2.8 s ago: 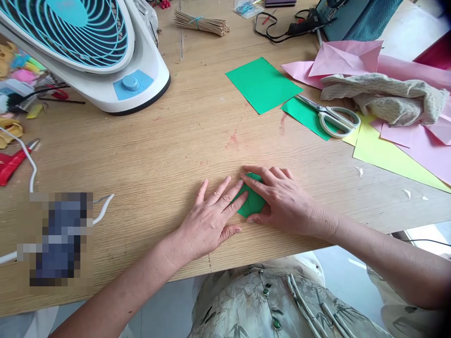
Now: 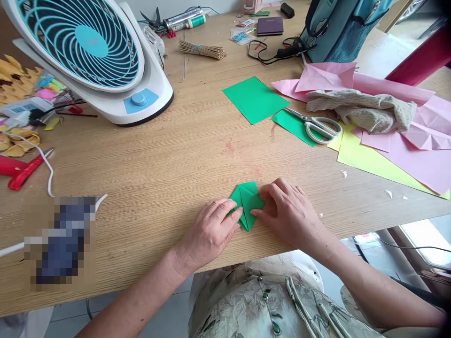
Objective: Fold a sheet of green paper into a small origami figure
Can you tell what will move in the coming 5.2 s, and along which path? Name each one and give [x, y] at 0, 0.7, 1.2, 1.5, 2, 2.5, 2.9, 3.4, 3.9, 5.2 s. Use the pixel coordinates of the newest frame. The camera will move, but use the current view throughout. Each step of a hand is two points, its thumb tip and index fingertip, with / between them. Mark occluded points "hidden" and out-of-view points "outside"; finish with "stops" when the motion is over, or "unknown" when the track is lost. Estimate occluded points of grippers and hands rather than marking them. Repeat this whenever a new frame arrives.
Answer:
left hand: [237, 223]/[243, 211] [230, 236]/[243, 222] [234, 234]/[243, 221] [232, 207]/[230, 185] [242, 203]/[239, 180] [234, 195]/[238, 174] [236, 199]/[238, 174] [233, 202]/[227, 171] [235, 200]/[234, 177] [239, 204]/[240, 184]
right hand: [253, 209]/[262, 200] [256, 208]/[264, 203] [254, 214]/[265, 206] [260, 204]/[265, 207] [259, 207]/[257, 203] [265, 201]/[254, 195] [263, 207]/[252, 191] [259, 220]/[249, 192] [263, 207]/[256, 203] [263, 210]/[257, 202]

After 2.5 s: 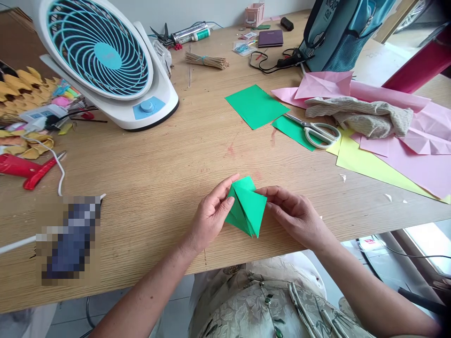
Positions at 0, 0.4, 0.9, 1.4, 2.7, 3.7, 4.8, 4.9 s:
green origami paper: [247, 206] [248, 207] [243, 206] [246, 207] [252, 212] [249, 208] [251, 214] [255, 210]
left hand: [235, 197]/[239, 177] [237, 200]/[240, 176] [234, 204]/[229, 174] [236, 201]/[235, 179] [240, 205]/[241, 186] [244, 206]/[244, 187] [229, 193]/[243, 189] [228, 205]/[241, 183]
right hand: [265, 203]/[254, 196] [263, 208]/[252, 193] [259, 221]/[249, 194] [262, 208]/[257, 205] [264, 211]/[257, 204] [263, 199]/[270, 210] [272, 189]/[278, 211] [274, 187]/[279, 209]

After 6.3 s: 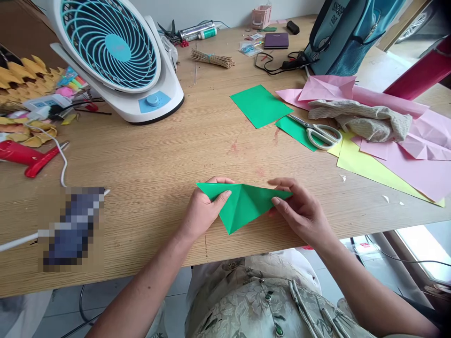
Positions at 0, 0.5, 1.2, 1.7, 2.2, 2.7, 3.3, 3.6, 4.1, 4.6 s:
green origami paper: [241, 204] [243, 211] [240, 207] [245, 205] [243, 204] [241, 203] [244, 209] [231, 208] [231, 212] [239, 224]
left hand: [230, 190]/[233, 186] [233, 195]/[235, 194] [225, 197]/[218, 184] [246, 227]/[246, 210] [237, 218]/[243, 211] [231, 219]/[245, 218] [241, 227]/[247, 218] [210, 207]/[203, 190] [211, 205]/[227, 201] [227, 227]/[239, 216]
right hand: [273, 199]/[269, 186] [270, 217]/[257, 213] [268, 215]/[255, 213] [261, 217]/[255, 209] [255, 217]/[252, 204] [243, 227]/[241, 195] [257, 221]/[244, 204] [252, 207]/[244, 209] [245, 203]/[245, 201] [241, 203]/[238, 203]

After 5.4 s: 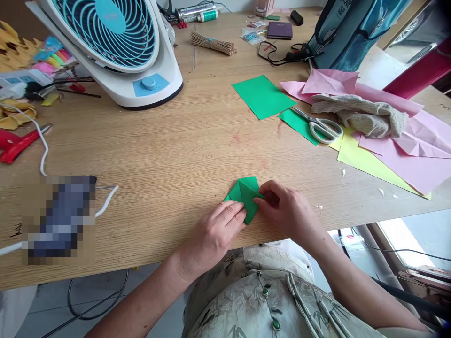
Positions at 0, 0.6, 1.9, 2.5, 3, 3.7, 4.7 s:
green origami paper: [245, 197] [245, 195] [248, 202] [247, 201] [240, 190] [246, 204] [254, 197]
left hand: [246, 225]/[250, 214] [237, 217]/[240, 220] [243, 204]/[254, 182] [249, 215]/[241, 171] [241, 194]/[237, 174] [240, 197]/[248, 170] [231, 198]/[244, 187]
right hand: [257, 199]/[261, 198] [259, 200]/[255, 190] [262, 206]/[258, 205] [268, 200]/[262, 196] [252, 208]/[254, 184] [263, 198]/[255, 196] [271, 198]/[266, 199]

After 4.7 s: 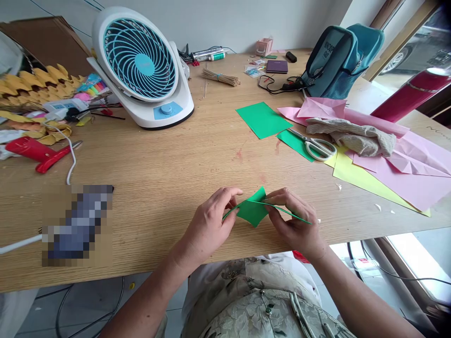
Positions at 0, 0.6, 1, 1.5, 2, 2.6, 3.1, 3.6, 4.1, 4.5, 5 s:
green origami paper: [254, 207] [259, 214] [259, 212] [265, 219] [264, 217] [258, 209] [251, 201] [249, 208] [251, 214] [252, 210] [254, 212]
left hand: [232, 208]/[245, 198] [233, 219]/[247, 209] [235, 220]/[245, 214] [251, 230]/[273, 206] [251, 208]/[258, 199] [252, 217]/[254, 195] [233, 204]/[232, 192] [229, 207]/[244, 201] [232, 202]/[239, 194] [233, 198]/[236, 191] [234, 201]/[239, 197]
right hand: [269, 209]/[264, 209] [276, 222]/[270, 221] [275, 210]/[270, 210] [284, 206]/[277, 205] [274, 203]/[271, 181] [273, 204]/[275, 188] [276, 204]/[278, 207] [267, 210]/[261, 197] [273, 203]/[273, 171] [276, 203]/[281, 176] [277, 205]/[277, 185]

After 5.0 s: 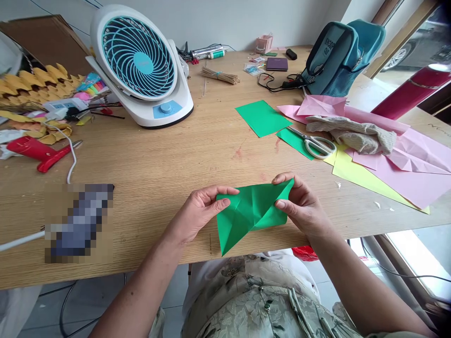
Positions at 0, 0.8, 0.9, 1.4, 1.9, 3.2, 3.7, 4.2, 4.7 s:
green origami paper: [252, 209] [250, 201] [250, 196] [250, 211] [250, 210] [259, 211] [263, 215] [261, 211] [260, 196]
left hand: [233, 199]/[238, 194] [231, 188]/[228, 165] [230, 185]/[227, 165] [239, 196]/[241, 180] [232, 191]/[235, 189] [242, 202]/[233, 202] [243, 205]/[233, 206] [246, 195]/[239, 192] [236, 206]/[239, 201]
right hand: [276, 203]/[276, 183] [279, 194]/[282, 165] [280, 190]/[285, 159] [276, 192]/[279, 178] [282, 192]/[287, 189] [278, 186]/[276, 170] [277, 188]/[275, 168] [275, 186]/[274, 166] [279, 188]/[278, 174]

